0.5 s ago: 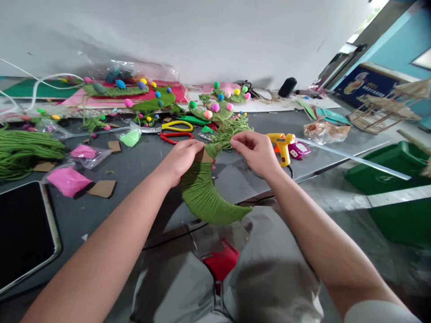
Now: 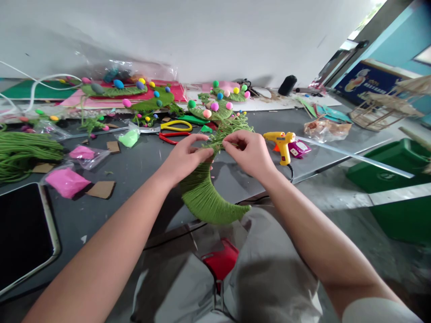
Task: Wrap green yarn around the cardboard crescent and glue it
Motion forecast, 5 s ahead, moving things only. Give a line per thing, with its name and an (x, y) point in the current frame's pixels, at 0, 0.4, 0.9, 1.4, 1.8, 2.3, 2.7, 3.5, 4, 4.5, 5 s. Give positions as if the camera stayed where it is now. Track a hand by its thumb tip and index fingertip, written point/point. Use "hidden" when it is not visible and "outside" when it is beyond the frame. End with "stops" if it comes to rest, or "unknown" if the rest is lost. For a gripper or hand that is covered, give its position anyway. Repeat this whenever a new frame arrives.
green yarn-wrapped cardboard crescent: (201, 193) (202, 194) (202, 196) (202, 194) (202, 195) (200, 193) (197, 201) (192, 214) (199, 198) (188, 219) (198, 199)
green yarn strand: (222, 144) (219, 147) (221, 145) (221, 140) (220, 142) (222, 151) (223, 156) (223, 160) (219, 154) (223, 159) (218, 158)
left hand: (214, 149)/(211, 140) (217, 159)/(219, 139) (217, 159)/(220, 134) (218, 159)/(220, 140) (218, 158)/(219, 143) (214, 155)/(216, 143) (219, 158)/(220, 144) (219, 174)/(224, 164) (216, 154)/(216, 141) (222, 176)/(227, 165) (213, 159)/(215, 149)
right hand: (227, 145)/(224, 146) (225, 150)/(221, 150) (227, 145)/(222, 145) (228, 144)/(224, 137) (226, 146)/(225, 140) (229, 156)/(226, 159) (227, 161)/(227, 166) (229, 160)/(230, 164) (225, 159)/(221, 163) (228, 157)/(223, 159) (225, 162)/(219, 165)

